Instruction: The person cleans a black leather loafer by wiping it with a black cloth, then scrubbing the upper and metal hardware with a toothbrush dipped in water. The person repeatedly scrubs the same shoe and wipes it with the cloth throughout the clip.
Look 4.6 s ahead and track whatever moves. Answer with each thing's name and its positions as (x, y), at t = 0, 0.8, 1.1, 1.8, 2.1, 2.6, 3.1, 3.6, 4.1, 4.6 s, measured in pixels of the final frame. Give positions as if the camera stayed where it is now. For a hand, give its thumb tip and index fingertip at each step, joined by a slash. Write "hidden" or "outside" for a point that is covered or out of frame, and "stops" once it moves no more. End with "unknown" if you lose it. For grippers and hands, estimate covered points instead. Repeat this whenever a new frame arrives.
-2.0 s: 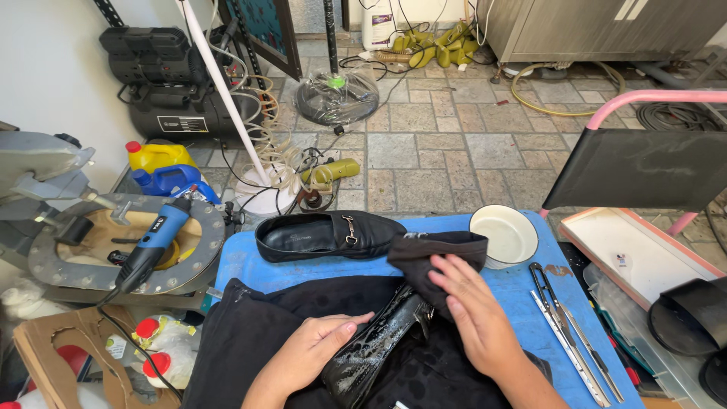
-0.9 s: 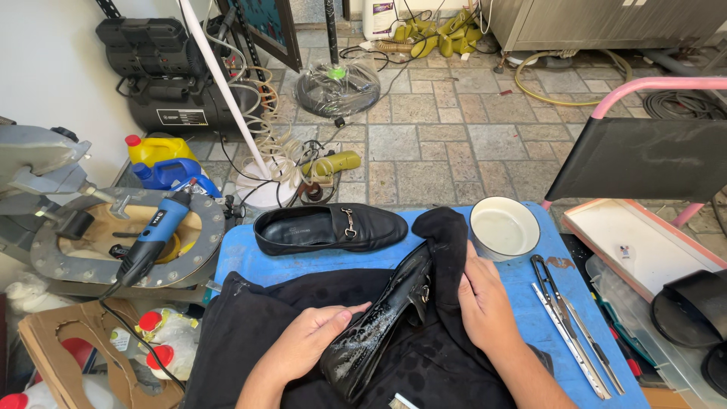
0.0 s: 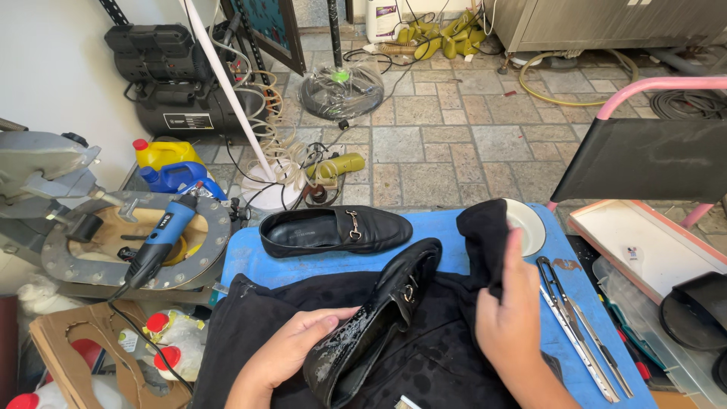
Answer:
black leather loafer: (373, 322) (376, 346) (402, 327) (401, 314) (396, 319) (395, 311) (394, 315) (394, 318) (406, 328) (402, 319)
black cloth: (484, 244) (443, 273) (457, 304) (452, 319) (451, 304) (448, 322) (445, 327) (449, 334) (460, 347) (437, 316)
left hand: (336, 320)/(360, 314) (359, 332)/(367, 313) (381, 349)/(385, 317) (382, 348)/(383, 316) (376, 345)/(378, 315) (360, 327)/(376, 320) (360, 326)/(376, 319) (379, 338)/(372, 313) (387, 355)/(371, 313) (390, 344)/(374, 289)
right hand: (491, 290)/(515, 227) (435, 320)/(417, 292) (420, 346)/(408, 317) (408, 377)/(399, 354) (430, 362)/(416, 331) (413, 387)/(388, 354) (423, 395)/(394, 372) outside/(399, 404) (472, 381)/(463, 353) (432, 349)/(429, 311)

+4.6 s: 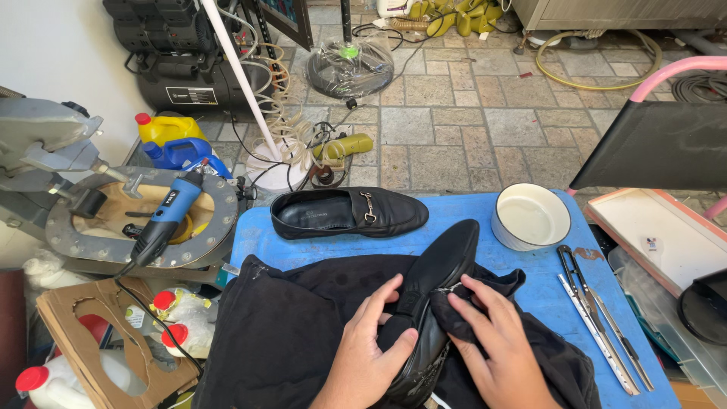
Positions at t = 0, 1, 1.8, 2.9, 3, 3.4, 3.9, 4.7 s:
black leather loafer: (427, 309) (447, 276) (448, 278) (429, 268) (434, 271) (447, 276) (451, 284) (433, 324)
black cloth: (463, 307) (491, 335) (487, 309) (518, 300) (502, 296) (483, 327) (485, 314) (530, 292)
left hand: (415, 333)/(399, 277) (424, 306)/(415, 264) (425, 308)/(410, 256) (412, 295)/(389, 249) (417, 299)/(395, 251) (423, 308)/(412, 255) (431, 324)/(414, 267) (395, 329)/(405, 288)
right hand: (457, 340)/(455, 302) outside/(455, 391) (494, 369)/(465, 340) (518, 327)/(522, 307) (500, 329)/(500, 307) (471, 403)/(448, 371) (472, 374)/(447, 350) (517, 318)/(519, 291)

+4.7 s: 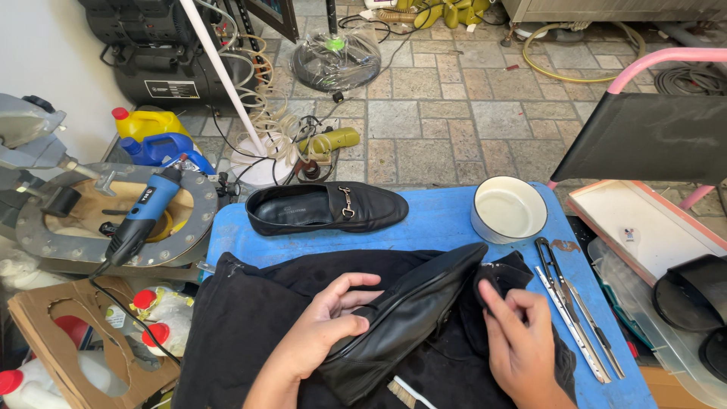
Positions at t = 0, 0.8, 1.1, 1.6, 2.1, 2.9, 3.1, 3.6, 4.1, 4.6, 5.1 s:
black leather loafer: (400, 318) (396, 331) (379, 338) (367, 321) (361, 316) (384, 309) (386, 313) (390, 314) (386, 306) (376, 310) (372, 312)
black cloth: (500, 284) (495, 293) (526, 306) (528, 308) (540, 312) (527, 303) stops
white toothbrush: (415, 394) (415, 394) (415, 394) (415, 394) (415, 394) (415, 394) (415, 394) (540, 221) (526, 207) (532, 232) (523, 247)
left hand: (365, 324)/(377, 282) (358, 330)/(385, 286) (333, 329)/(377, 301) (324, 287)/(347, 279) (305, 276)/(315, 253) (389, 292)/(379, 259) (381, 288)/(379, 262) (393, 298)/(381, 260) (394, 305)/(383, 253) (377, 281)/(383, 258) (374, 285)/(382, 259)
right hand: (486, 310)/(487, 283) (502, 290)/(495, 264) (567, 298)/(574, 274) (559, 310)/(561, 285) (589, 324)/(596, 308) (486, 391)/(469, 364) (476, 393)/(467, 389) (561, 237)/(572, 239) (541, 223)/(548, 216) (564, 238)/(568, 234) (548, 273)/(560, 268)

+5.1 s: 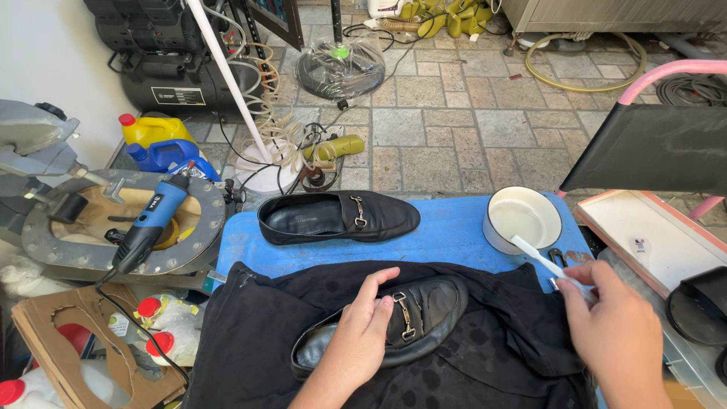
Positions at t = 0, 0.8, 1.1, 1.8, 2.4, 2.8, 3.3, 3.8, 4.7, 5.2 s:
white toothbrush: (545, 262) (457, 329) (442, 338) (455, 305) (472, 311) (439, 305) (421, 315) (429, 323) (427, 310) (424, 315)
left hand: (390, 299)/(397, 272) (390, 303)/(403, 276) (389, 299)/(399, 275) (385, 295)/(386, 264) (369, 277)/(384, 263) (364, 278)/(382, 264) (358, 278)/(376, 261) (357, 278)/(372, 261) (359, 281)/(367, 263) (335, 268)/(382, 263)
right hand: (565, 287)/(576, 282) (472, 359)/(474, 351) (460, 364)/(467, 357) (473, 335)/(475, 323) (485, 339)/(491, 335) (457, 331)/(457, 318) (439, 335)/(435, 321) (442, 341)/(439, 327) (451, 331)/(452, 324) (451, 334)/(451, 325)

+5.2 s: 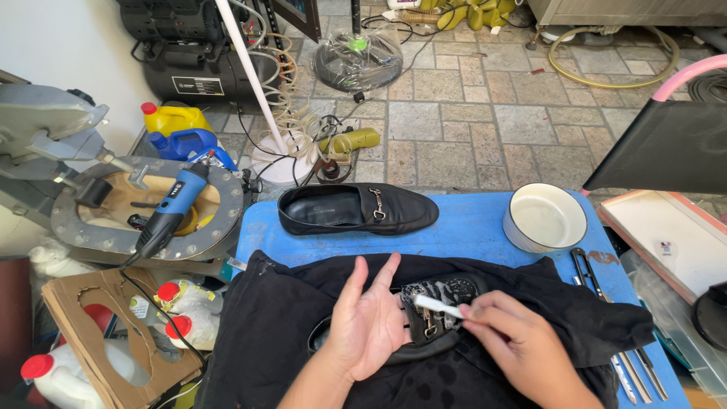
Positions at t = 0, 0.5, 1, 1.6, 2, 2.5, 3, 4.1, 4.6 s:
black leather loafer: (411, 323) (413, 318) (414, 318) (426, 324) (418, 317) (411, 321) stops
white toothbrush: (445, 309) (437, 326) (444, 330) (557, 231) (573, 220) (462, 335) (463, 321) (444, 336) (444, 338)
left hand: (356, 259)/(402, 256) (356, 274)/(401, 269) (358, 266)/(401, 262) (428, 299)/(394, 247) (425, 297)/(397, 242) (414, 298)/(403, 248) (412, 293)/(403, 250) (412, 280)/(414, 251) (377, 267)/(399, 252)
right hand: (471, 330)/(471, 320) (461, 343)/(460, 333) (468, 342)/(469, 330) (580, 242)/(580, 238) (594, 246)/(593, 229) (491, 354)/(494, 339) (483, 335)/(491, 330) (470, 345)/(472, 333) (466, 339)/(469, 331)

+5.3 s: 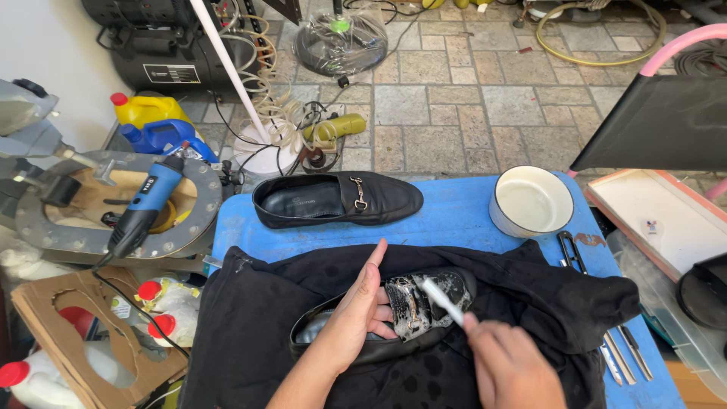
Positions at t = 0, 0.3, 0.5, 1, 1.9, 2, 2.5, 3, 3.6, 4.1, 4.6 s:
white toothbrush: (449, 306) (425, 342) (465, 317) (477, 296) (461, 311) (479, 306) (470, 296) (436, 305) (436, 309) (439, 329) (440, 312)
left hand: (364, 265)/(379, 245) (373, 265)/(381, 247) (374, 268)/(378, 248) (382, 270)/(380, 246) (379, 268)/(378, 243) (380, 269)/(380, 244) (380, 269)/(377, 245) (371, 269)/(374, 244) stops
right hand: (476, 345)/(469, 324) (451, 374)/(447, 360) (488, 354)/(483, 333) (499, 331)/(498, 317) (475, 338)/(477, 319) (492, 330)/(495, 314) (486, 317)/(489, 304) (447, 326)/(449, 311) (449, 324)/(449, 309) (456, 342)/(454, 334) (458, 326)/(459, 315)

